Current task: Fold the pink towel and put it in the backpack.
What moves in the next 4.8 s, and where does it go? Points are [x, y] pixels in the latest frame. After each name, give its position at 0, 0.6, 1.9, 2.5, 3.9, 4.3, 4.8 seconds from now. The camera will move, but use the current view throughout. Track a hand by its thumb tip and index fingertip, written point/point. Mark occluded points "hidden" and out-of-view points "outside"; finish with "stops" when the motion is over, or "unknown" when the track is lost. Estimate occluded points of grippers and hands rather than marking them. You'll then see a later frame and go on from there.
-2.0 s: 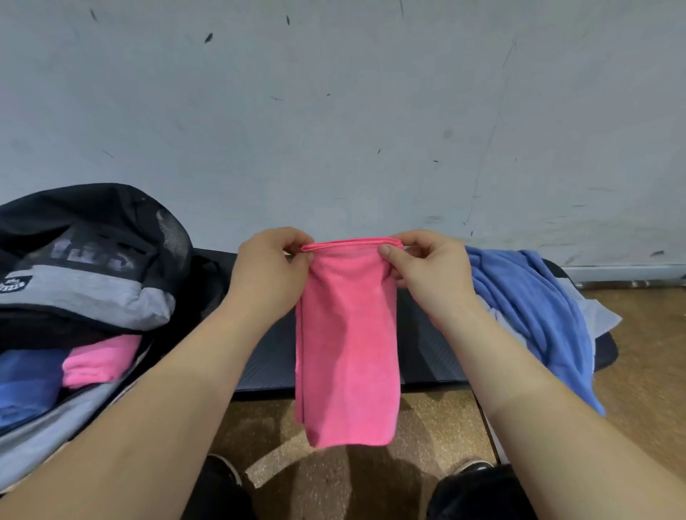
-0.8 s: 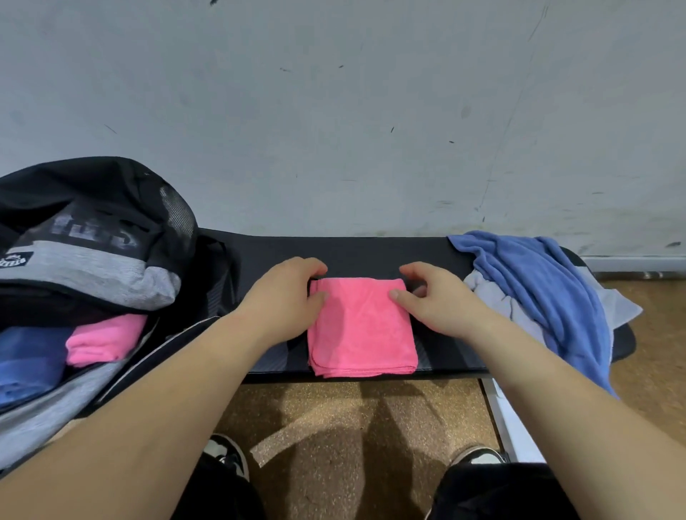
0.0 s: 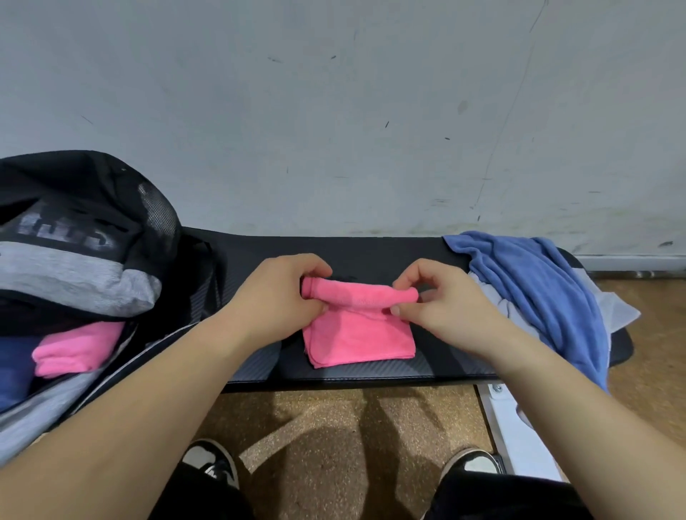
pink towel: [359, 322] [362, 336] [100, 352] outside outside outside outside
black and gray backpack: [84, 281] [84, 281] [84, 281] [114, 301] [105, 304] [91, 290] [91, 290]
left hand: [318, 304]/[331, 278] [334, 340]/[328, 319] outside outside outside outside [312, 302]/[314, 282]
right hand: [397, 311]/[401, 297] [381, 336]/[396, 326] outside/[75, 333] outside outside outside [347, 295]/[360, 310]

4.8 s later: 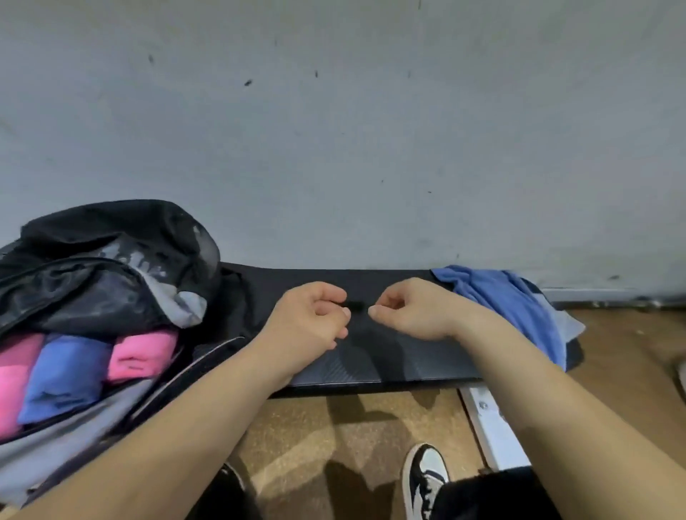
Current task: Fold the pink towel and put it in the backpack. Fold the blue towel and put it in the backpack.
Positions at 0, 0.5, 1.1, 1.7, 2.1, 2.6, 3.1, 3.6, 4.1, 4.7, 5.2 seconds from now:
blue towel: [509, 303] [504, 295] [465, 268] [362, 331] [342, 336] [353, 347] [340, 341] [333, 344] [341, 338] [349, 347] [348, 339]
left hand: [347, 310]/[347, 297] [414, 319]/[421, 310] [410, 278]/[409, 282] [332, 319]/[336, 301] [291, 345]/[284, 339] [327, 327]/[321, 327] [287, 330]/[273, 327] [274, 309]/[272, 317] [311, 307]/[308, 292] [286, 316]/[289, 319] [296, 310]/[294, 306]
right hand: [369, 307]/[377, 319] [507, 315]/[517, 320] [466, 247]/[466, 247] [360, 318]/[353, 293] [363, 333]/[365, 315] [331, 310]/[318, 303] [356, 275]/[364, 287] [358, 278]/[364, 291] [335, 275]/[337, 291] [380, 286]/[384, 280] [377, 258]/[379, 270]

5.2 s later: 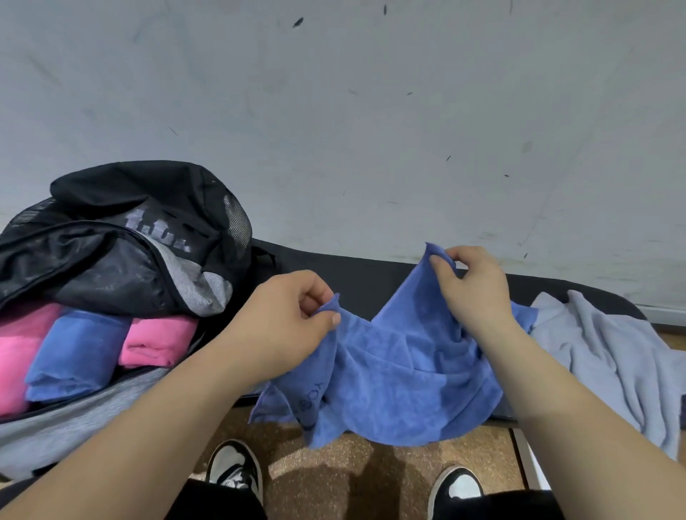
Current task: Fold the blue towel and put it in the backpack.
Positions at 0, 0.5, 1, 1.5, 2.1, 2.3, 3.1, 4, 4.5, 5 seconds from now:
blue towel: [399, 370] [436, 443] [394, 417] [367, 415] [379, 417] [371, 419] [352, 441] [369, 379] stops
left hand: [333, 313]/[331, 308] [378, 338]/[377, 339] [362, 330]/[365, 351] [360, 308]/[370, 325] [379, 321]/[385, 331] [369, 331]/[374, 345] [306, 289]/[315, 312] [299, 271]/[310, 281] [307, 278]/[310, 297] [285, 270]/[290, 280]
right hand: [439, 256]/[439, 271] [510, 291]/[511, 311] [419, 324]/[428, 344] [376, 310]/[369, 322] [393, 331]/[385, 304] [393, 389]/[381, 363] [410, 399]/[436, 388] [475, 367]/[489, 354] [489, 354]/[489, 354] [489, 345]/[506, 348]

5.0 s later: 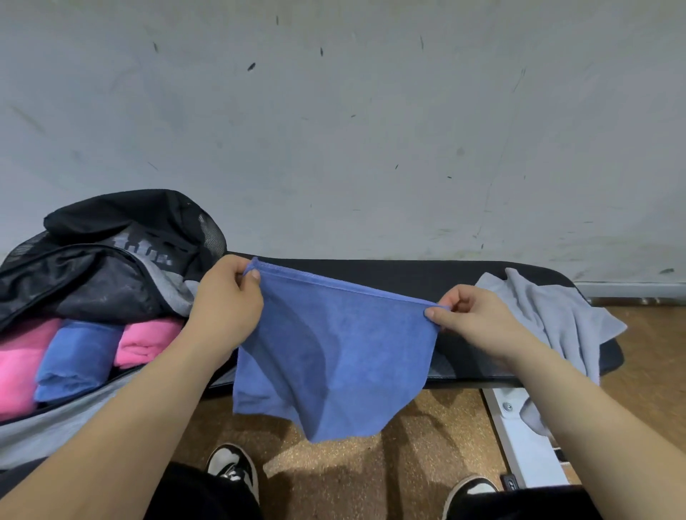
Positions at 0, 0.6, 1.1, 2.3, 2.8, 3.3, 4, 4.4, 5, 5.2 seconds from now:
blue towel: [330, 348] [370, 352] [359, 340] [355, 370] [343, 376] [357, 348] [378, 330] [389, 312] [390, 316] [390, 319]
left hand: [249, 267]/[255, 275] [256, 283]/[263, 298] [276, 271]/[281, 278] [354, 301]/[372, 298] [346, 300]/[348, 294] [308, 269]/[313, 266] [346, 247]/[354, 249] [344, 269]/[354, 266] [339, 284]/[341, 273] [360, 301]/[342, 266]
right hand: [428, 315]/[442, 316] [483, 289]/[484, 296] [457, 282]/[458, 287] [363, 299]/[362, 304] [377, 270]/[346, 292] [399, 282]/[378, 275] [418, 250]/[420, 253] [427, 284]/[430, 278] [434, 297]/[431, 289] [413, 297]/[423, 273]

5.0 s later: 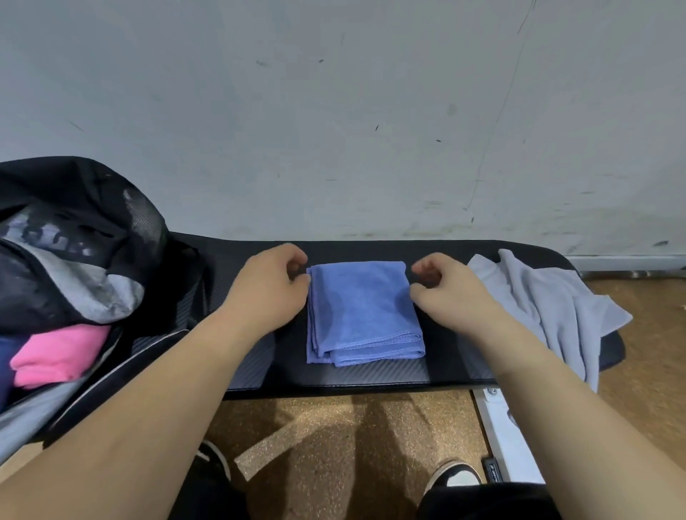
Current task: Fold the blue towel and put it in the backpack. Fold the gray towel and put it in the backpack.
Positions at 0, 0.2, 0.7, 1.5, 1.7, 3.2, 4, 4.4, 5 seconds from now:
blue towel: [364, 311] [365, 312] [366, 312] [374, 341] [372, 344] outside outside outside outside
black and gray backpack: [77, 292] [77, 292] [77, 292] [77, 292] [77, 292] [145, 299] [151, 306] [132, 309] [92, 289]
left hand: [301, 276]/[305, 261] [328, 293]/[309, 251] [322, 301]/[319, 283] [346, 350]/[346, 312] [342, 343]/[352, 307] outside outside outside [93, 295]/[111, 286]
right hand: [416, 288]/[412, 278] [392, 288]/[404, 257] [409, 301]/[412, 281] [395, 352]/[385, 304] [384, 362]/[381, 331] outside outside outside [117, 280]/[133, 280]

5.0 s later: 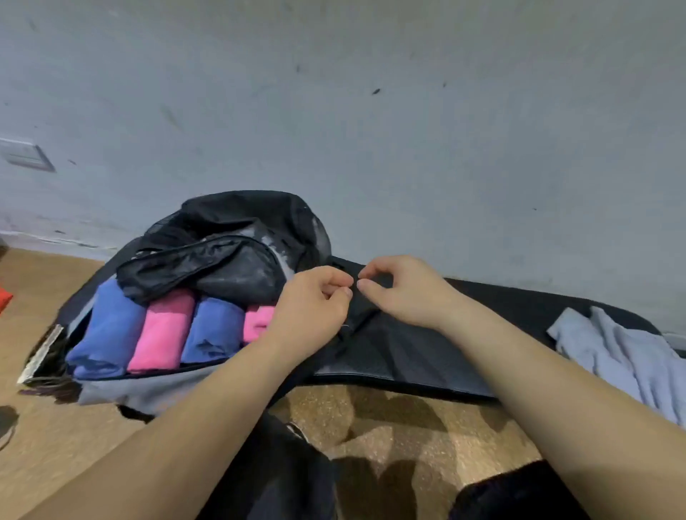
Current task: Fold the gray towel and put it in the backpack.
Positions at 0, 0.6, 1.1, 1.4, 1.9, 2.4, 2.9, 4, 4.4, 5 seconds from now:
gray towel: [627, 359] [624, 368] [527, 359] [513, 359] [534, 386] [493, 372] [501, 390] [453, 366] [443, 360] [459, 365]
left hand: [346, 287]/[355, 283] [521, 328]/[530, 334] [478, 329]/[475, 322] [473, 344]/[463, 338] [484, 351]/[482, 352] [495, 303]/[490, 301] [504, 310]/[494, 314] [448, 311]/[453, 312] [398, 271]/[405, 276] [461, 302]/[447, 297]
right hand: [359, 280]/[357, 282] [610, 349]/[616, 349] [533, 322]/[533, 315] [516, 325]/[503, 307] [521, 338]/[521, 317] [528, 343]/[553, 337] [531, 336]/[538, 344] [448, 311]/[460, 309] [467, 325]/[481, 344] [463, 318]/[487, 316]

